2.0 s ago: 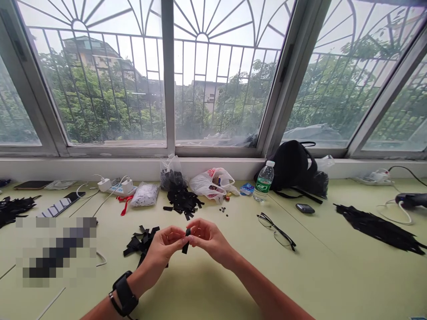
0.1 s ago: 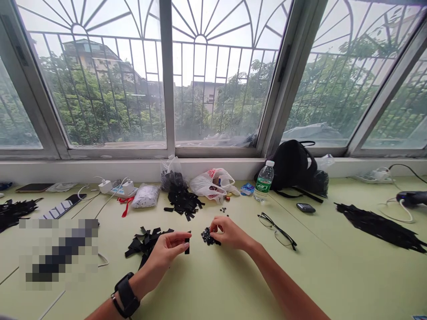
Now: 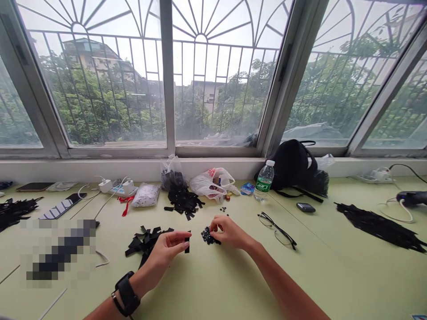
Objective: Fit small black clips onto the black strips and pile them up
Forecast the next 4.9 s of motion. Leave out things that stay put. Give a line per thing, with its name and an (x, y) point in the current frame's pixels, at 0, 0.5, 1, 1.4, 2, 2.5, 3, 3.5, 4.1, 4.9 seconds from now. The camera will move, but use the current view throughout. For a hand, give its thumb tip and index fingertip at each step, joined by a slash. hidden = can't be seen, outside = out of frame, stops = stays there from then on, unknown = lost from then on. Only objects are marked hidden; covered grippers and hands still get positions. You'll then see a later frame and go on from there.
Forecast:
small black clip: hidden hidden (202, 226) (188, 237) (189, 238) (189, 236) (189, 236) hidden hidden hidden
left hand: (191, 243)/(193, 236) (191, 242)/(193, 236) (192, 243)/(193, 235) (192, 242)/(190, 238) (190, 240)/(189, 237) (189, 240)/(188, 237) (189, 240)/(187, 237) (190, 241)/(181, 245) (191, 241)/(187, 240) (188, 236)/(188, 241)
right hand: (215, 235)/(212, 236) (214, 234)/(213, 235) (201, 226)/(204, 225) (188, 243)/(191, 240) (190, 240)/(191, 240) (190, 240)/(192, 239) (190, 240)/(191, 240) (189, 242)/(190, 242) (191, 238)/(194, 239) (199, 225)/(198, 210)

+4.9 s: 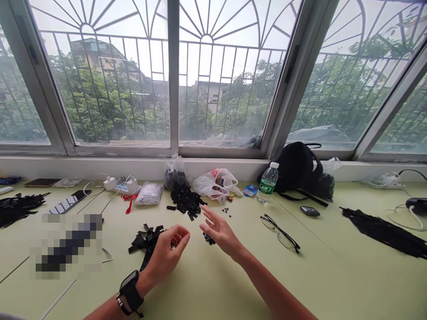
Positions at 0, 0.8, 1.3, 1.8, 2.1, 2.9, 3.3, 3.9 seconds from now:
short black strip: hidden (178, 236) (179, 235) (184, 232) (185, 230) (192, 241) (188, 226) (190, 231)
small black clip: hidden hidden hidden (202, 227) (198, 231) (201, 229) (199, 231) (193, 238)
left hand: (190, 236)/(190, 241) (181, 236)/(186, 235) (188, 231)/(182, 240) (186, 226)/(187, 240) (185, 225)/(191, 238) (194, 241)/(195, 231) (191, 235)/(193, 236) (193, 236)/(195, 245)
right hand: (202, 225)/(200, 210) (206, 236)/(203, 237) (206, 230)/(206, 233) (202, 229)/(202, 230) (200, 231)/(200, 230) (202, 229)/(202, 228) (201, 233)/(200, 232) (196, 244)/(194, 241)

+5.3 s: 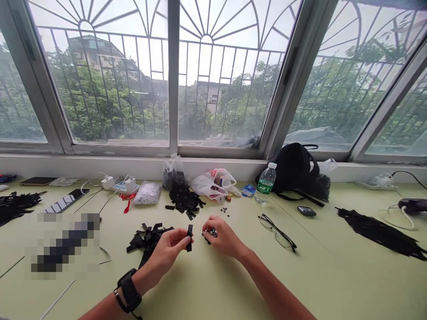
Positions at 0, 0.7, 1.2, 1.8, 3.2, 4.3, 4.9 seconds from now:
small black clip: hidden hidden hidden (202, 228) (192, 234) hidden hidden
right hand: (207, 233)/(204, 234) (209, 233)/(204, 234) (209, 234)/(207, 235) (205, 229)/(204, 232) (192, 238)/(196, 236) (192, 242)/(192, 237) (192, 241)/(191, 236)

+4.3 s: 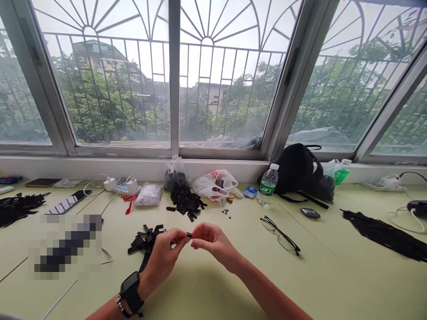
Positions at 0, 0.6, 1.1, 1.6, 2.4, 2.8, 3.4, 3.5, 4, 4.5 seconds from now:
short black strip: (189, 236) (188, 236) (189, 236) (190, 216) (186, 219) hidden hidden hidden hidden hidden
short black strip: hidden hidden hidden hidden hidden hidden (179, 246) (178, 244) (184, 246) (187, 240)
left hand: (190, 239)/(191, 243) (189, 238)/(190, 243) (191, 240)/(191, 245) (187, 235)/(189, 238) (186, 249)/(192, 240) (181, 242)/(191, 244) (180, 248)/(190, 238) (180, 246)/(189, 240) (183, 236)/(188, 237) (182, 234)/(186, 238)
right hand: (193, 244)/(193, 239) (193, 244)/(192, 238) (193, 241)/(191, 240) (196, 237)/(192, 226) (206, 235)/(202, 234) (206, 237)/(203, 236) (205, 237)/(203, 238) stops

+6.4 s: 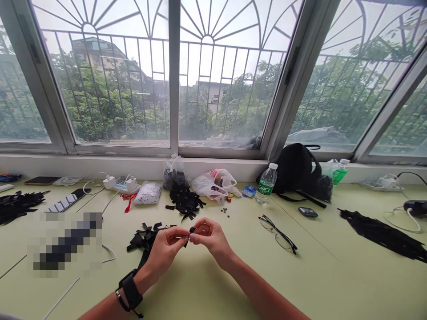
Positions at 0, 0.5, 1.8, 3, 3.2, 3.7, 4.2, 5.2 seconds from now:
short black strip: (190, 234) (188, 232) (188, 237) (189, 237) (191, 235) (189, 231) (187, 234) (185, 241)
right hand: (190, 238)/(194, 230) (193, 236)/(194, 230) (192, 237)/(194, 230) (193, 238)/(192, 231) (194, 238)/(193, 230) (196, 232)/(193, 229) (194, 236)/(192, 229) (210, 230)/(204, 232)

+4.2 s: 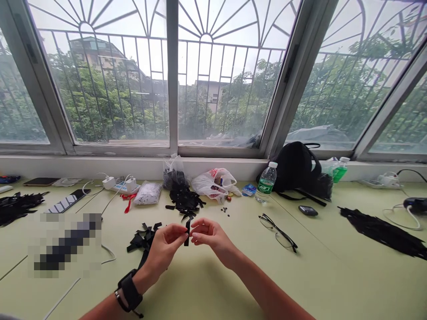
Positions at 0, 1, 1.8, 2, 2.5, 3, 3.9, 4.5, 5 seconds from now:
short black strip: (187, 233) (185, 240) (187, 243) (188, 243) stops
left hand: (189, 235)/(189, 233) (189, 240)/(191, 237) (191, 240)/(193, 235) (192, 241)/(193, 236) (193, 244)/(194, 239) (194, 247)/(195, 241) (192, 244)/(193, 238) stops
right hand: (194, 236)/(192, 228) (210, 229)/(205, 231) (208, 230)/(207, 231) (207, 230)/(208, 231) (208, 230)/(209, 232) (215, 230)/(209, 231) (208, 230)/(207, 231) stops

